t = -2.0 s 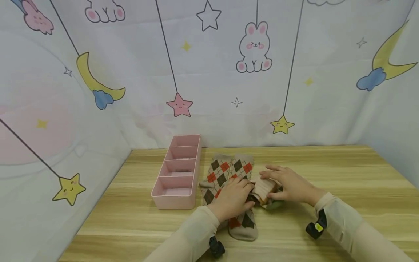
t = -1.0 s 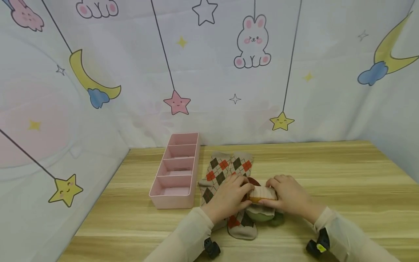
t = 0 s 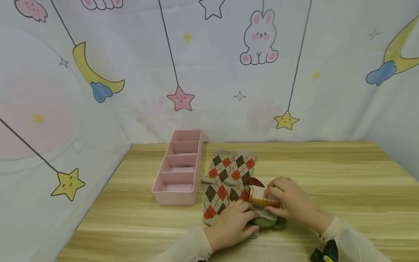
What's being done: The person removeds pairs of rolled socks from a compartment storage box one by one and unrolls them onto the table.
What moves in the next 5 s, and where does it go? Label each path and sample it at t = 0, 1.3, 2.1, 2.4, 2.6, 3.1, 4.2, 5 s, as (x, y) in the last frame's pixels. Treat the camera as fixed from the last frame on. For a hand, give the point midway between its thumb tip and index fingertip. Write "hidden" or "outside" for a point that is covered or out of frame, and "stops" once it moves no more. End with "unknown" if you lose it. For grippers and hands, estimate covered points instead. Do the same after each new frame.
cream striped sock with maroon cuff: (280, 219) (281, 207) (281, 204) (281, 203) (282, 204) (283, 206) (281, 202) (281, 201)
left hand: (255, 221) (258, 225) (260, 227) (260, 227) (260, 228) (263, 230) stops
right hand: (260, 199) (263, 181) (266, 174) (265, 174) (264, 176) (264, 179) (266, 164) (265, 164)

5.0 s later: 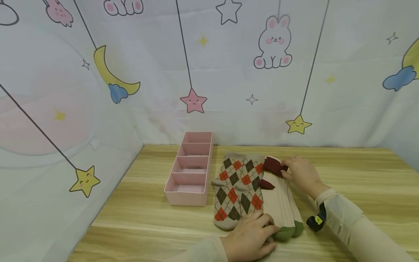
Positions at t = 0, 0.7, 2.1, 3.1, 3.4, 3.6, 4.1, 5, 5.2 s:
cream striped sock with maroon cuff: (278, 196) (277, 196) (277, 190) (277, 190) (277, 190) (277, 190) (277, 189) (298, 184) (302, 187)
left hand: (274, 235) (274, 235) (274, 234) (271, 229) (271, 229) (271, 229) (269, 224) (298, 222) (306, 225)
right hand: (277, 168) (275, 168) (278, 148) (278, 149) (276, 151) (275, 154) (274, 150) (292, 145) (296, 148)

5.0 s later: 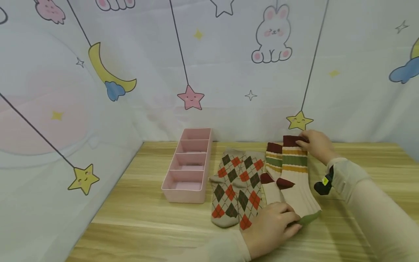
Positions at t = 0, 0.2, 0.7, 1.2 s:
cream striped sock with maroon cuff: (296, 182) (300, 185) (304, 190) (303, 191)
left hand: (295, 221) (302, 224) (305, 232) (306, 237)
right hand: (291, 142) (296, 144) (299, 149) (297, 152)

